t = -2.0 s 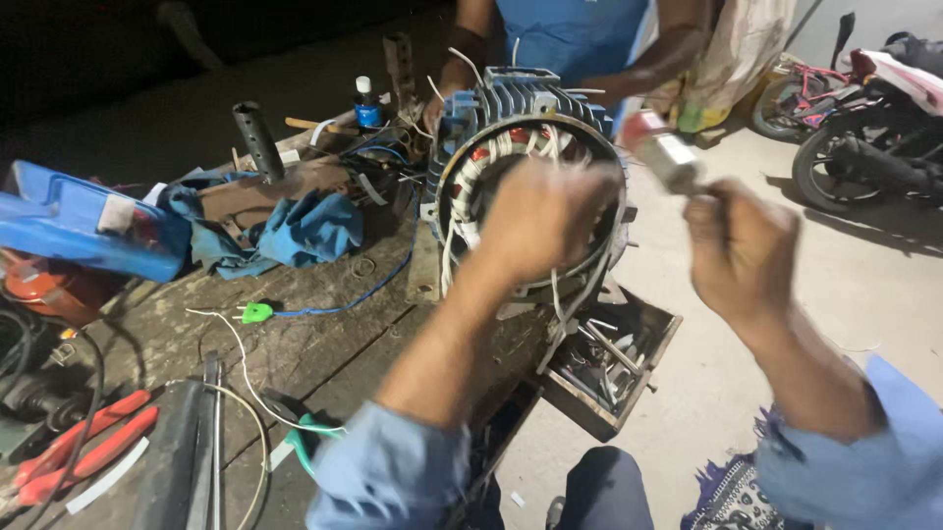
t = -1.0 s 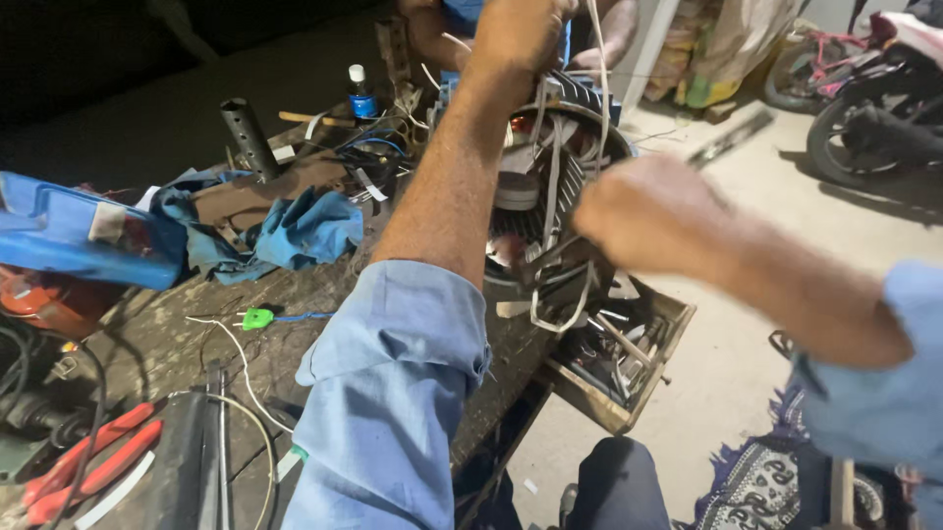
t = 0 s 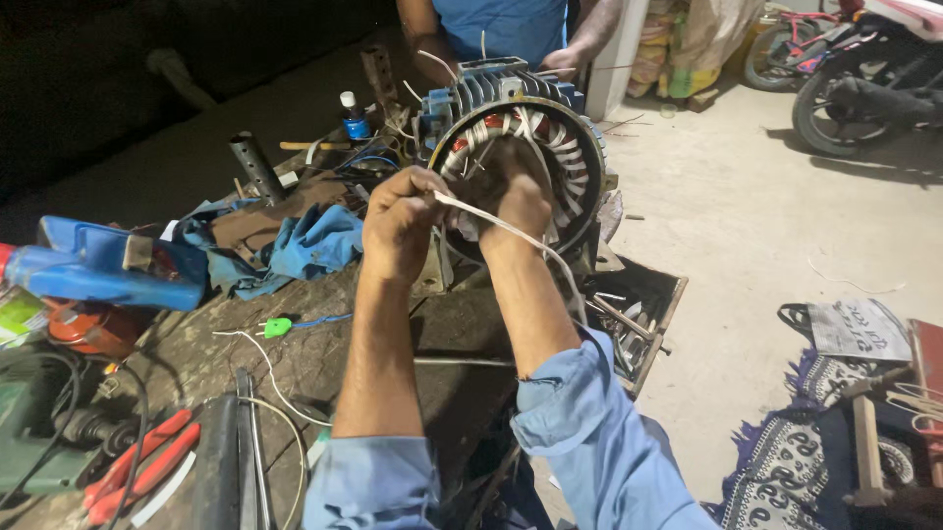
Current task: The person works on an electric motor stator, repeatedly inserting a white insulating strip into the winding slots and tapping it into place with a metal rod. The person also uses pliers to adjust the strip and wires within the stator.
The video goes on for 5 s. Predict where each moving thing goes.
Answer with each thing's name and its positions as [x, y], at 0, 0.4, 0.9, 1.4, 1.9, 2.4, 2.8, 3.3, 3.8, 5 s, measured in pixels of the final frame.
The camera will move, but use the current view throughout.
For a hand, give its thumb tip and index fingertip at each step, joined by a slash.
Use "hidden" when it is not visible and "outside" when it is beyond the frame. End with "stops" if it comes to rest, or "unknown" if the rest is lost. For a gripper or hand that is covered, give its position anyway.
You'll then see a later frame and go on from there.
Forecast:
long white insulating strip: [530, 240] [536, 239] [533, 241] [527, 236] [509, 260] [514, 249] [508, 235] [500, 244] [512, 241] [508, 247]
right hand: [510, 164]/[505, 161] [524, 148]/[519, 154] [522, 150]/[519, 156] [518, 148]/[516, 158] [525, 183]/[537, 186] [511, 169]/[524, 165] [517, 157]/[512, 144] [509, 177]/[513, 144] [518, 148]/[527, 141] [469, 247]/[478, 249]

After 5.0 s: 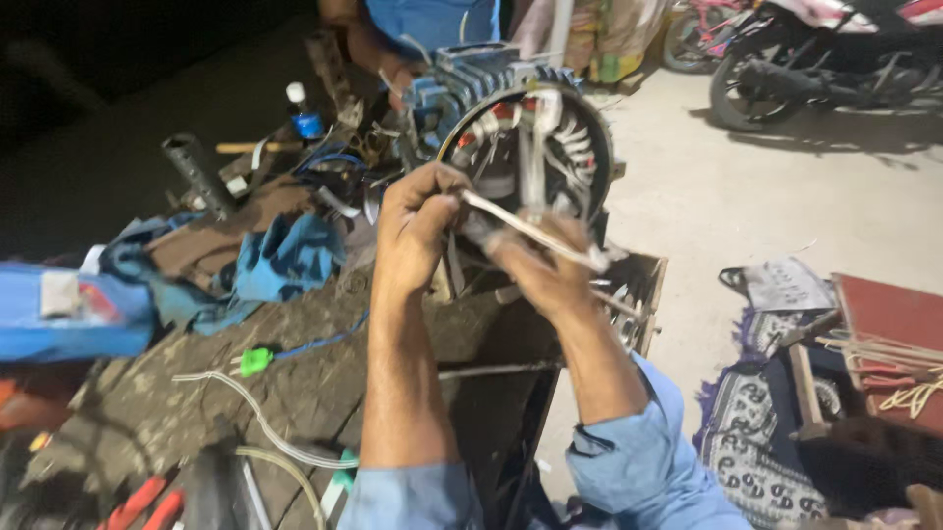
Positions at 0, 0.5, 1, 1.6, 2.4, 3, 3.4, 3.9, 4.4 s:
small mallet with red tip and metal handle: [471, 372] [471, 372] [471, 372] [471, 372] [471, 372] [576, 370] [672, 276] [604, 199] [744, 73]
long white insulating strip: [542, 236] [531, 267] [607, 196] [644, 188] [649, 222] [598, 281] [574, 184] [565, 161] [597, 198]
left hand: [452, 198]/[467, 193] [449, 192]/[466, 186] [528, 204]/[538, 172] [588, 199]/[609, 121] [567, 230]/[563, 214] [591, 228]/[613, 186] [593, 233]/[609, 199] [593, 231]/[608, 199] [570, 24]/[605, 12]
right hand: [492, 238]/[500, 240] [501, 458]/[503, 422] [655, 279]/[657, 256] [541, 218]/[538, 214] [768, 305]/[821, 275] [612, 373]/[600, 351] [704, 264]/[720, 248] [634, 145]/[657, 147] [746, 133]/[725, 156]

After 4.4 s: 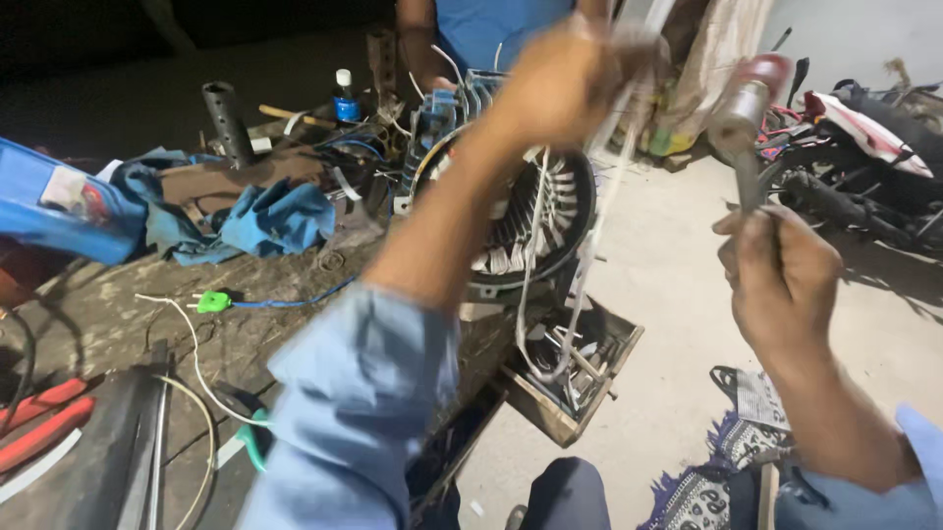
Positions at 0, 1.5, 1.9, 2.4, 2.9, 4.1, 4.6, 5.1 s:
small mallet with red tip and metal handle: [746, 169] [448, 396] [446, 360] stops
long white insulating strip: [586, 250] [564, 205] [554, 286] [555, 304] [558, 307] [556, 306] [580, 277] [535, 270]
left hand: [602, 82]/[638, 81] outside [532, 218]/[525, 215] [540, 178]/[538, 172] [549, 179]/[545, 169] [565, 165]/[559, 168] [539, 230]/[527, 211] [492, 341]/[553, 340]
right hand: [737, 228]/[715, 245] [467, 410]/[473, 404] [547, 234]/[571, 216] [517, 397]/[517, 374] [501, 512]/[501, 499] [556, 317]/[581, 311] [573, 271]/[570, 278] [585, 245]/[572, 212]

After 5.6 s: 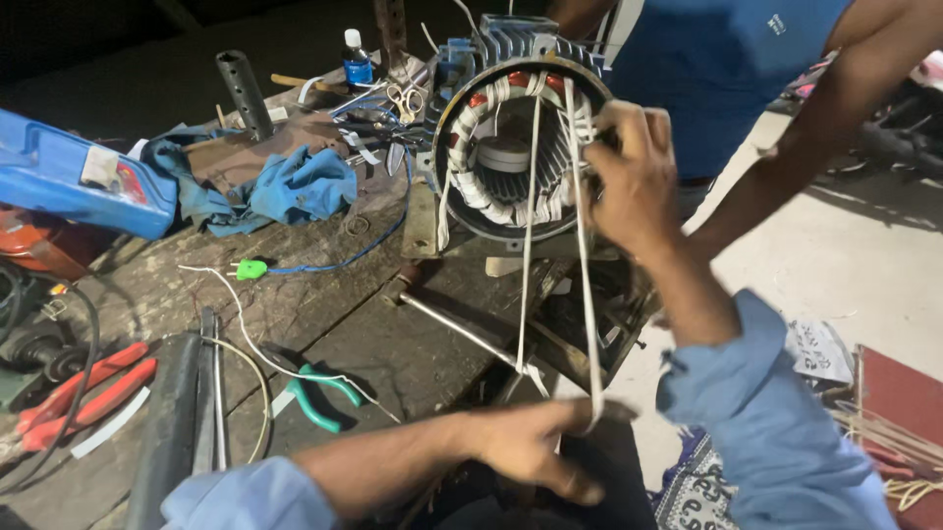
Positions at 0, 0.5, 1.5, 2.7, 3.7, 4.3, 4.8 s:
small mallet with red tip and metal handle: [457, 327] [457, 327] [457, 327] [457, 327] [499, 292] [693, 342] [650, 170]
long white insulating strip: [584, 280] [585, 244] [537, 233] [532, 262] [653, 252] [588, 240] [587, 224]
left hand: [600, 500]/[643, 411] [639, 409]/[642, 386] [571, 214]/[567, 212] [574, 141]/[591, 114] [624, 193]/[633, 186] [588, 192]/[601, 177] [588, 195]/[598, 182]
right hand: [569, 170]/[584, 166] [563, 207]/[567, 157] [533, 318]/[541, 287] [540, 197]/[524, 195] [503, 309]/[509, 278] [693, 360]/[674, 357] [647, 197]/[640, 200]

